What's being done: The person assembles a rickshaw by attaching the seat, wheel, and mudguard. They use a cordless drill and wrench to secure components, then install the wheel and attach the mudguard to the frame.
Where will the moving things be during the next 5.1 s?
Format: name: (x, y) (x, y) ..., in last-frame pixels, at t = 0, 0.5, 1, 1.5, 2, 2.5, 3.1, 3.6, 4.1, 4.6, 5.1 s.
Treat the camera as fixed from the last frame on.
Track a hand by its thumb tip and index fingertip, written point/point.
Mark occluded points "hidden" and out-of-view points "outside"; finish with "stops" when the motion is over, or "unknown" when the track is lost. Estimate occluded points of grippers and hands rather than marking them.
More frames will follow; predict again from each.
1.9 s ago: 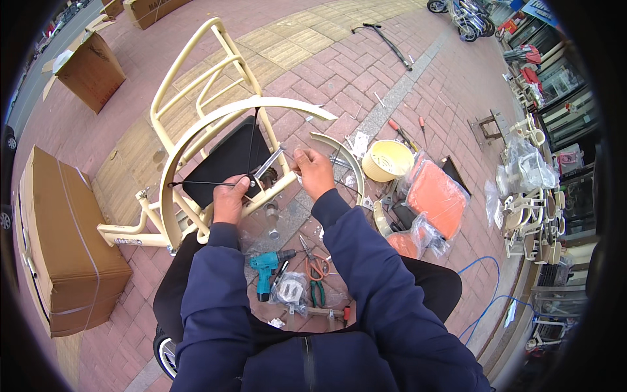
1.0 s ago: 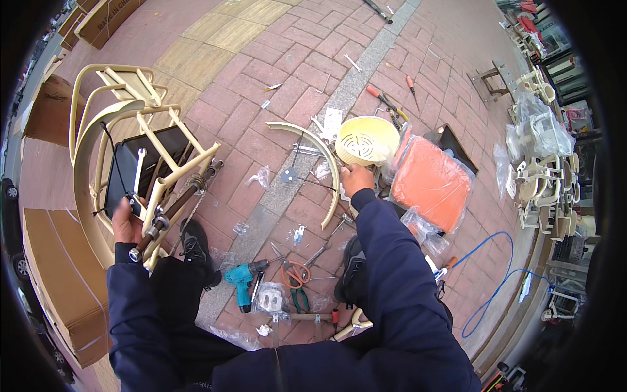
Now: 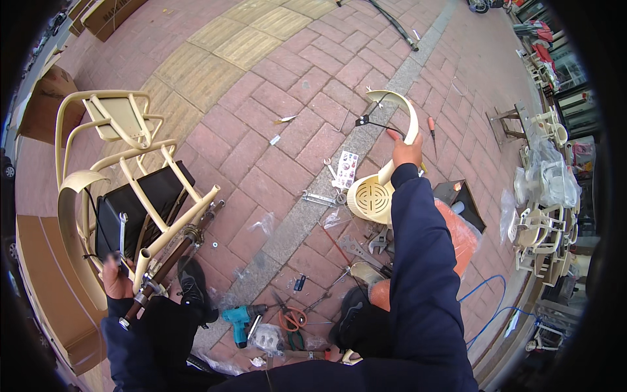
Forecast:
cream tricycle frame with black box: (140, 204) (139, 206) (139, 210) (139, 211) (134, 211) (135, 252) (161, 258) (158, 261) (154, 263) (152, 264) (150, 266)
cream mudguard with black stays: (69, 196) (66, 202) (68, 198) (67, 192) (66, 196) (100, 198) (132, 211) (126, 209) (120, 211) stops
cream mudguard with black stays: (412, 116) (414, 102) (344, 203) (294, 256) stops
shiny silver wrench: (122, 233) (122, 241) (131, 226) (132, 227) (133, 236) (174, 237) (208, 256) (211, 263) (208, 264) (206, 268) (207, 274)
dull steel open-end wrench: (331, 170) (331, 170) (331, 170) (331, 170) (325, 176) (284, 230) (234, 236) (244, 252) (235, 240) (234, 242) (239, 251)
small metal axle nut: (124, 322) (124, 330) (132, 322) (133, 326) (135, 335) (202, 317) (251, 316) (247, 318) (241, 319) (238, 322) (236, 324)
left hand: (109, 261)/(116, 252) (106, 265)/(113, 257) (115, 258)/(121, 251) (115, 260)/(122, 252) (113, 267)/(124, 258) (155, 264)/(166, 255) (192, 269)/(203, 264) (189, 267)/(194, 263) (183, 270)/(192, 267) (181, 271)/(190, 269) (175, 272)/(189, 272)
right hand: (400, 142)/(417, 133) (398, 125)/(419, 120) (382, 262)/(382, 231) (330, 207)/(332, 206) (332, 173)/(333, 171) (276, 239)/(279, 235) (215, 255)/(221, 251) (241, 287)/(248, 293) (227, 272)/(234, 263) (222, 269)/(233, 260) (241, 288)/(248, 292)

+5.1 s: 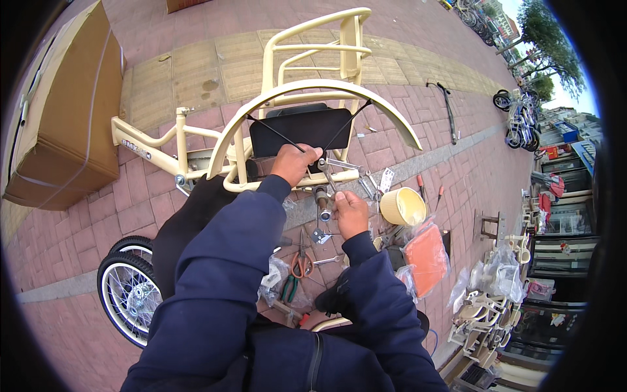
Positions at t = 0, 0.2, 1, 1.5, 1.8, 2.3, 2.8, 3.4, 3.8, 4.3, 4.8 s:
shiny silver wrench: (344, 165) (343, 164) (342, 167) (341, 162) (341, 161) (324, 162) (336, 169) (338, 162) (339, 162) (342, 167) (299, 158)
dull steel open-end wrench: (328, 177) (338, 171) (330, 179) (339, 165) (339, 161) (330, 163) (331, 175) (347, 149) (350, 150) (358, 160) (315, 158)
small metal axle nut: (325, 216) (325, 216) (324, 220) (323, 214) (323, 215) (303, 214) (312, 221) (319, 211) (320, 211) (323, 208) (327, 216)
left hand: (321, 149)/(314, 159) (320, 148)/(314, 159) (320, 153)/(315, 161) (319, 149)/(313, 159) (318, 150)/(313, 159) (304, 150)/(300, 158) (310, 155)/(305, 162) (314, 146)/(308, 157) (309, 140)/(308, 155) (300, 140)/(302, 155) (288, 145)/(296, 150)
right hand: (339, 193)/(334, 202) (354, 181)/(354, 185) (340, 191)/(340, 199) (358, 169)/(359, 173) (358, 158)/(362, 163) (348, 161)/(351, 165) (345, 181)/(346, 186) (359, 158)/(354, 168) (358, 163)/(352, 164) (367, 176)/(366, 173) (331, 172)/(326, 173)

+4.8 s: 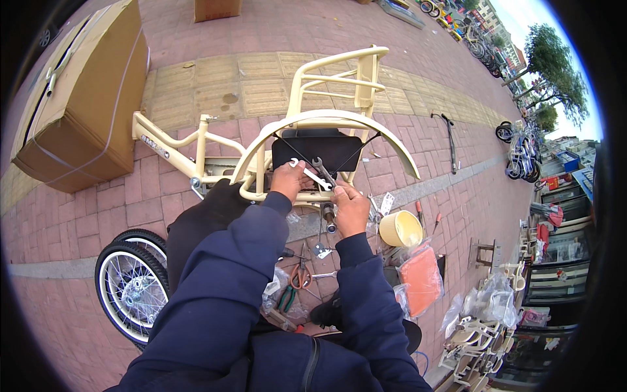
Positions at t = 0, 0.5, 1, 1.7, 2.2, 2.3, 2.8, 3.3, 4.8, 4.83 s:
dull steel open-end wrench: (325, 173) (337, 184) (337, 186) (343, 184) (338, 180) (338, 179) (336, 184) (337, 184) (354, 195) (357, 199)
left hand: (301, 161)/(307, 166) (313, 176)/(314, 175) (315, 179)/(313, 181) (321, 164)/(312, 184) (318, 165)/(311, 184) (319, 166)/(312, 184) (314, 192)/(313, 193) (321, 177)/(318, 188) (324, 174)/(313, 185) (324, 176)/(312, 184)
right hand: (338, 188)/(333, 188) (344, 200)/(334, 202) (344, 202)/(335, 205) (359, 188)/(361, 191) (354, 173)/(358, 174) (354, 172)/(358, 173) (355, 176)/(356, 179) (354, 175)/(357, 177) (359, 205)/(355, 210) (364, 210)/(357, 215)

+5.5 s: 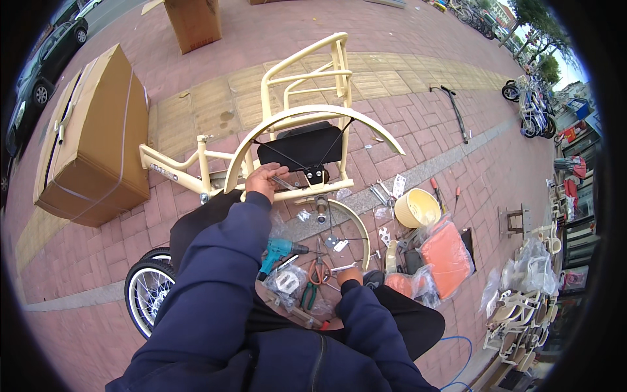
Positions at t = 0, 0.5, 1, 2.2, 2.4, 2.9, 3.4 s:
cream tricycle frame with black box: (286, 149) (286, 149) (286, 149) (298, 164) (297, 165) (295, 161) (297, 159)
cream mudguard with black stays: (304, 111) (304, 111) (304, 111) (332, 142) (327, 137) (316, 129) (321, 131)
shiny silver wrench: (283, 182) (269, 183) (271, 178) hidden hidden hidden hidden
small metal axle nut: (321, 218) (321, 218) (321, 218) hidden hidden hidden (326, 235)
left hand: (274, 171)/(279, 164) (255, 163)/(263, 158) (271, 167)/(282, 167) (289, 122)/(277, 111) (286, 125)/(273, 121) (331, 217)/(328, 228) (330, 217)/(331, 221)
right hand: (338, 269)/(343, 271) (334, 227)/(336, 229) (275, 198)/(281, 181) (326, 227)/(325, 243) (328, 229)/(321, 245) (333, 222)/(319, 237) (323, 232)/(330, 236)

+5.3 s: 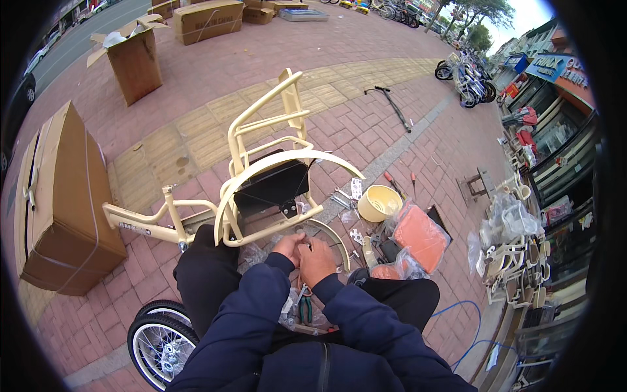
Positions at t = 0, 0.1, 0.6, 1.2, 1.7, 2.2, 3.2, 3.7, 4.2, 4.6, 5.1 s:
spoked wheel with black tire: (168, 353) (168, 353) (168, 353) (168, 353) (168, 353) (168, 353) (168, 353) (168, 353) (176, 358) (183, 357) (148, 344)
small metal axle nut: hidden hidden (310, 251) (308, 245) (295, 244) (304, 245) hidden hidden hidden hidden hidden
left hand: (303, 234)/(306, 236) (303, 233)/(306, 236) (303, 235)/(306, 236) (301, 231)/(304, 234) (298, 229)/(300, 234) (299, 237)/(307, 239) (292, 233)/(294, 235) (290, 245)/(290, 243) (142, 355)/(144, 354) (190, 367)/(191, 371) (140, 357)/(143, 362)
right hand: (301, 254)/(304, 246) (301, 252)/(306, 245) (304, 250)/(311, 248) (312, 240)/(313, 238) (305, 241)/(306, 240) (301, 249)/(307, 238) (290, 256)/(297, 247) (302, 246)/(303, 239) (313, 235)/(312, 227) (317, 232)/(315, 226) (303, 244)/(303, 234)

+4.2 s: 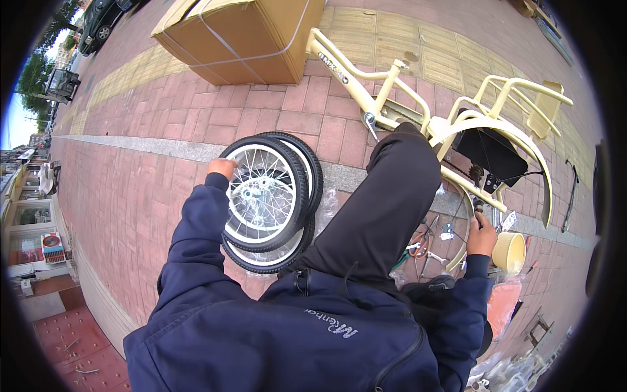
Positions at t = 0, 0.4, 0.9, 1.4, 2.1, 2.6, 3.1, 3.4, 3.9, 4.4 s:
cream tricycle frame with black box: (470, 147) (471, 148) (476, 145) (516, 161) (488, 124) stops
cream mudguard with black stays: (514, 134) (513, 132) (506, 131) (535, 156) (501, 86) (504, 86) stops
spoked wheel with black tire: (260, 192) (258, 195) (256, 163) (538, 186) (503, 213) (497, 191) (483, 181) (491, 178) stops
left hand: (232, 166)/(234, 167) (256, 207)/(251, 210) (233, 167)/(232, 172) (454, 141)/(444, 155) (462, 223)/(464, 219) (457, 201)/(460, 199) (457, 205)/(461, 202) (458, 195)/(459, 193) (480, 181)/(483, 181) (475, 186)/(482, 175)
right hand: (474, 220)/(477, 213) (478, 221)/(480, 215) (462, 217)/(468, 210) (463, 205)/(470, 196) (465, 191)/(473, 177) (468, 192)/(476, 177) (522, 237)/(520, 230) (543, 238)/(543, 233) (481, 222)/(491, 212) (476, 218)/(484, 212)

